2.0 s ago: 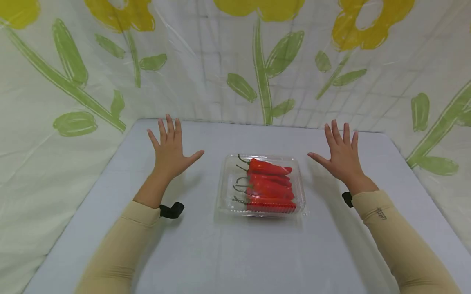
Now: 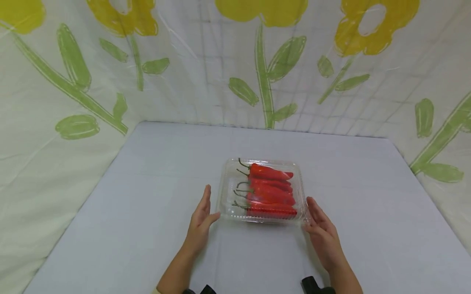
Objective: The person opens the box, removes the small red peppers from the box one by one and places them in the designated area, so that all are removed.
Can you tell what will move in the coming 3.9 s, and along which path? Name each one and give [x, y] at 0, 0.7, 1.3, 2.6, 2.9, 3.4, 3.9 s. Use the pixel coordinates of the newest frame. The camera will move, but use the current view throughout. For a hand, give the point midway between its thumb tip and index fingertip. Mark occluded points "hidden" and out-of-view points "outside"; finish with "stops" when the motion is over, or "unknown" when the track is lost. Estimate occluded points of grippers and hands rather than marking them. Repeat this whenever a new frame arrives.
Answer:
clear plastic clamshell box: [263, 190] [262, 189] [260, 187] [259, 186] [259, 186] [261, 183] [258, 175]
left hand: [210, 200] [216, 204] [215, 201] [217, 200] [216, 198] [211, 188] [217, 143]
right hand: [305, 211] [304, 209] [302, 206] [298, 202] [299, 202] [305, 185] [299, 145]

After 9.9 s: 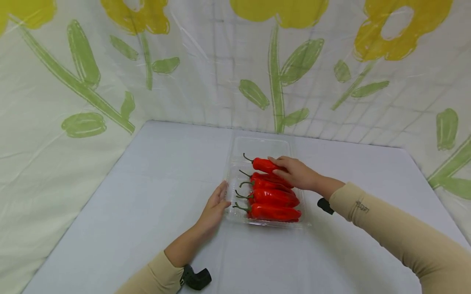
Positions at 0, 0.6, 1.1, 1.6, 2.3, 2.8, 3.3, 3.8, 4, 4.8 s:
small red pepper: [270, 167] [287, 154] [309, 147] [314, 149] [306, 152] stops
right hand: [269, 166] [288, 153] [310, 143] [315, 145] [307, 149] [306, 150] [310, 150] [315, 144] [314, 142] [290, 148]

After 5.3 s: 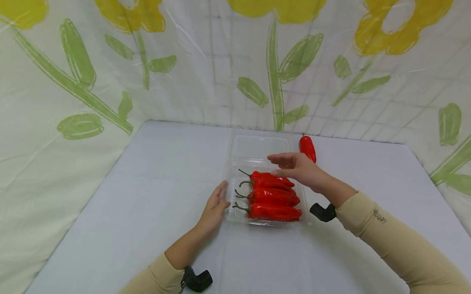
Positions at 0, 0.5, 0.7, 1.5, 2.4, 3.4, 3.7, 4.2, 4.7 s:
right hand: [269, 165] [263, 178] [264, 179] [266, 183] [268, 186] [267, 183] [267, 181] [267, 177] [267, 175]

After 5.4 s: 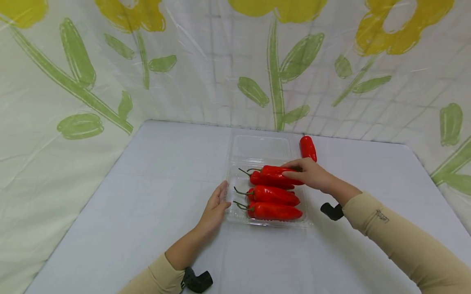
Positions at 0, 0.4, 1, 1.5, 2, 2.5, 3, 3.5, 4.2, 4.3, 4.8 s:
small red pepper: [283, 175] [293, 167] [313, 156] [330, 148] [333, 148] [332, 150] [329, 152] stops
right hand: [278, 173] [292, 165] [311, 152] [330, 143] [333, 144] [333, 148] [330, 150] [331, 148] [336, 147] [338, 145] [337, 142]

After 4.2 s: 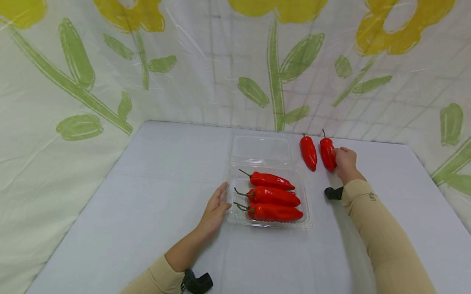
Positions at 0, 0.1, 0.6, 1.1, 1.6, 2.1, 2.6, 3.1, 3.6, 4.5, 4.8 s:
right hand: [336, 148] [338, 145] [338, 142] [332, 142] [324, 152] [302, 166] [283, 174] [269, 186] [266, 193] [266, 199] [265, 197]

